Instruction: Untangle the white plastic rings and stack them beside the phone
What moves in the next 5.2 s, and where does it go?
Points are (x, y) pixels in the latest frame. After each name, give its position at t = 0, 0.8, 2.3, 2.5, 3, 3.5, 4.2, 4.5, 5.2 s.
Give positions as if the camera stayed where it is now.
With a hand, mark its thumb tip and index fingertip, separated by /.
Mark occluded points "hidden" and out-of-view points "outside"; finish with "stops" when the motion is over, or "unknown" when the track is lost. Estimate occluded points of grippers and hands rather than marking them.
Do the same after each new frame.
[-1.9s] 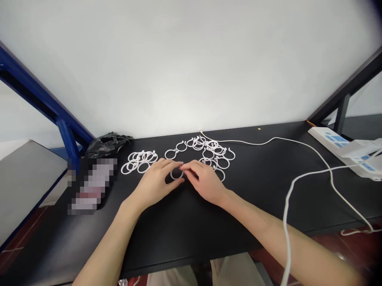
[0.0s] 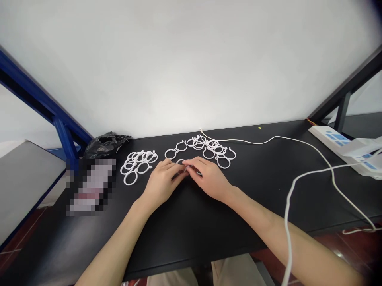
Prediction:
white plastic ring: (182, 165) (185, 168) (179, 170) (178, 170) (179, 171) (179, 169) (180, 170) (179, 170) (155, 173)
left hand: (185, 173)/(184, 173) (187, 173)/(188, 172) (177, 164)/(180, 162) (176, 164)/(180, 163) (177, 166)/(182, 162) (185, 171)/(186, 161) (186, 173)/(186, 164) (185, 173)/(185, 164) (156, 161)/(155, 150)
right hand: (189, 168)/(182, 164) (193, 162)/(187, 165) (189, 166)/(185, 166) (187, 173)/(181, 167) (189, 168)/(180, 168) (188, 166)/(184, 164) (190, 165)/(185, 165) (189, 165)/(184, 164) (186, 175)/(184, 173)

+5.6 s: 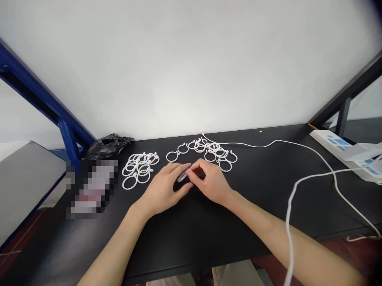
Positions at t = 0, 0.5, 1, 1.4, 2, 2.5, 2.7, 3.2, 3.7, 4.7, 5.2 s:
white plastic ring: (183, 176) (177, 176) (177, 175) (181, 171) (180, 174) (135, 165) (134, 167) hidden hidden hidden hidden
white plastic ring: (172, 156) (172, 156) (172, 156) (172, 156) (172, 156) (172, 156) (172, 156) (172, 157) (184, 169) (184, 172) (139, 167)
left hand: (189, 183)/(192, 166) (171, 171)/(180, 166) (177, 170)/(183, 165) (184, 177)/(185, 162) (185, 178)/(188, 168) (154, 166)/(148, 155) (152, 167)/(148, 156) (173, 170)/(175, 161) (179, 173)/(183, 176) (185, 177)/(186, 179) (147, 161)/(146, 166)
right hand: (189, 171)/(191, 174) (185, 179)/(182, 172) (188, 176)/(182, 174) (191, 172)/(187, 169) (189, 175)/(187, 177) (189, 176)/(186, 174) (189, 178)/(185, 177) (188, 180)/(185, 179) (191, 172)/(186, 165) (192, 172)/(186, 172) (193, 169)/(190, 163)

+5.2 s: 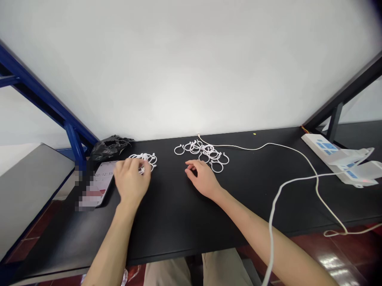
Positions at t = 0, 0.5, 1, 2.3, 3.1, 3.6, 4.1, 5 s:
white plastic ring: (204, 158) (204, 158) (185, 165) (171, 180) (176, 175) (176, 176) hidden hidden
white plastic ring: (217, 167) (217, 167) (217, 167) (217, 167) (217, 167) (217, 167) (204, 170) (181, 177)
left hand: (146, 162)/(145, 167) (139, 167)/(136, 172) (172, 171)/(175, 172) (170, 168)/(173, 177) (180, 180)/(181, 168) (180, 181)/(181, 170) (151, 165)/(147, 156) (177, 178)/(181, 173)
right hand: (188, 170)/(185, 164) (200, 163)/(203, 159) (186, 171)/(185, 172) (180, 182)/(175, 179) (185, 176)/(182, 175) (185, 176)/(182, 177) (202, 163)/(203, 159) (186, 174)/(177, 175)

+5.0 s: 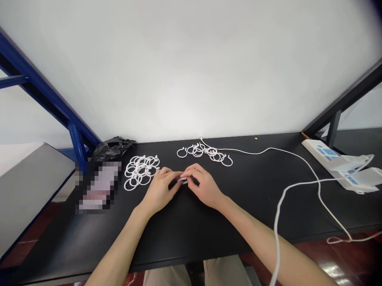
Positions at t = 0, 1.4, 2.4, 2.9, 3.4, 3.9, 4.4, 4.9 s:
white plastic ring: hidden hidden hidden (192, 161) (186, 166) (183, 172) (179, 173) (174, 175)
white plastic ring: hidden hidden hidden (192, 164) (188, 166) (187, 169) (182, 170) (186, 170)
white plastic ring: hidden hidden hidden (194, 160) (190, 163) (187, 169) stops
left hand: (180, 181)/(184, 176) (184, 184)/(184, 184) (154, 168)/(154, 167) (176, 175)/(178, 176) (179, 177)/(181, 176) (181, 177)/(183, 176) (177, 174)/(180, 176) (176, 175)/(178, 175)
right hand: (190, 177)/(181, 177) (188, 176)/(183, 175) (210, 160)/(213, 156) (195, 174)/(191, 169) (190, 174)/(189, 175) (185, 181)/(180, 180) (187, 178)/(185, 175) (192, 173)/(190, 173)

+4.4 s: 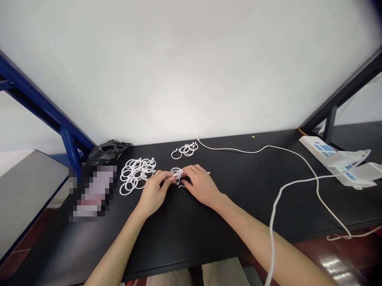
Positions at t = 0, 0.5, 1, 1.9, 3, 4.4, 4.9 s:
white plastic ring: (175, 175) (170, 177) (167, 176) (169, 179) (173, 180) (176, 179) (153, 165)
left hand: (173, 176)/(176, 178) (172, 177)/(174, 177) (172, 178)/(171, 177) (173, 179)/(172, 177) (181, 185)/(179, 171) (179, 184)/(179, 171) (157, 169)/(154, 158)
right hand: (184, 180)/(181, 177) (189, 174)/(187, 175) (189, 174)/(187, 176) (188, 172)/(186, 172) (182, 179)/(179, 178) (184, 176)/(178, 176) (185, 174)/(181, 170)

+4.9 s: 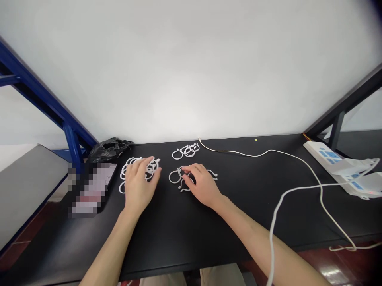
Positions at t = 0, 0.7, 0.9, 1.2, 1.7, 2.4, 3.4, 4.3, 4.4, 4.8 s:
white plastic ring: (186, 184) (186, 184) (184, 178) (182, 176) (181, 178) (178, 178) hidden hidden hidden hidden
white plastic ring: (209, 175) (209, 175) (209, 175) (209, 175) (209, 175) (209, 175) (208, 175) (183, 180) (178, 178) (173, 186)
left hand: (157, 168)/(154, 157) (156, 168)/(152, 160) (170, 177)/(174, 167) (176, 179)/(180, 174) (181, 184)/(180, 189) (177, 184)/(181, 187) (152, 168)/(155, 165) (180, 183)/(181, 186) (174, 177)/(176, 182) (172, 175)/(175, 182)
right hand: (185, 175)/(181, 170) (186, 189)/(185, 191) (185, 181)/(184, 183) (187, 173)/(185, 176) (187, 181)/(179, 170) (186, 177)/(180, 176) (207, 161)/(211, 171) (192, 176)/(184, 175) (190, 180)/(180, 172) (182, 184)/(175, 179)

